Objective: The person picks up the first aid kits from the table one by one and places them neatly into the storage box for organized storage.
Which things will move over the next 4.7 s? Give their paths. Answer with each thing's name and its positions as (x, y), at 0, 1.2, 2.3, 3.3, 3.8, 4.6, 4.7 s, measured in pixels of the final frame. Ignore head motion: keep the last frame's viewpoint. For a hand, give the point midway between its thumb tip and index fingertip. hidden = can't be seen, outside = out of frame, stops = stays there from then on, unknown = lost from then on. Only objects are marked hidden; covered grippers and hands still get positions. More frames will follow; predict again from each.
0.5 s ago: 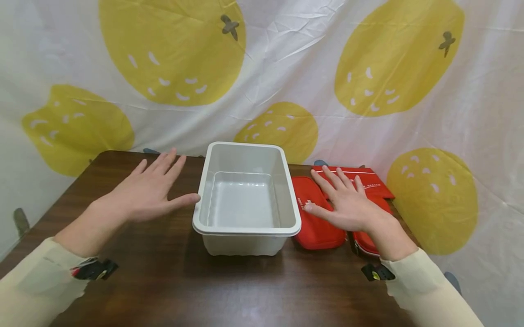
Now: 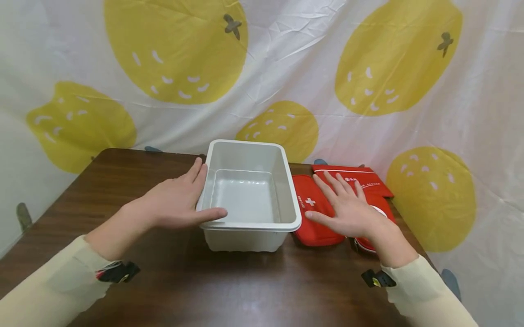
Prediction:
soft red first aid bag with white cross: (314, 210) (314, 210) (311, 221) stops
right hand: (310, 191) (313, 214) (309, 226) (317, 200) (317, 197) (311, 187) (311, 188)

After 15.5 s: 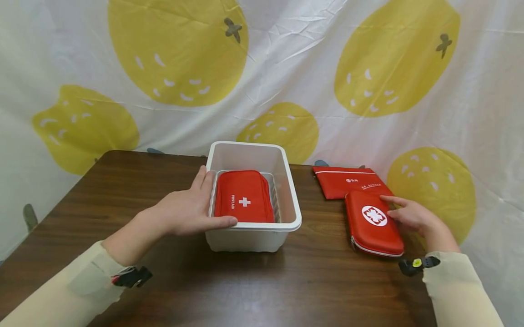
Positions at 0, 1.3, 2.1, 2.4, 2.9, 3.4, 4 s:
hard red first aid case with round emblem: (374, 221) (353, 228) (329, 226) (322, 224) stops
right hand: (381, 203) (366, 209) (339, 205) (334, 203) (325, 198) (323, 196) (319, 186)

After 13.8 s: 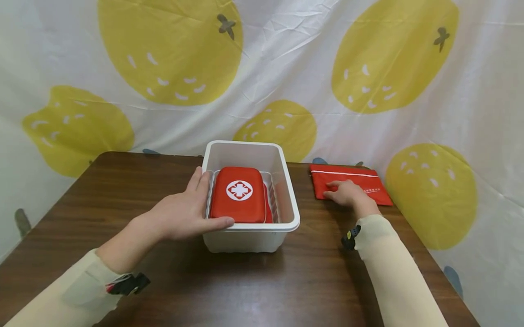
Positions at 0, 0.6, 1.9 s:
flat red zipper pouch: hidden (345, 192) (327, 220)

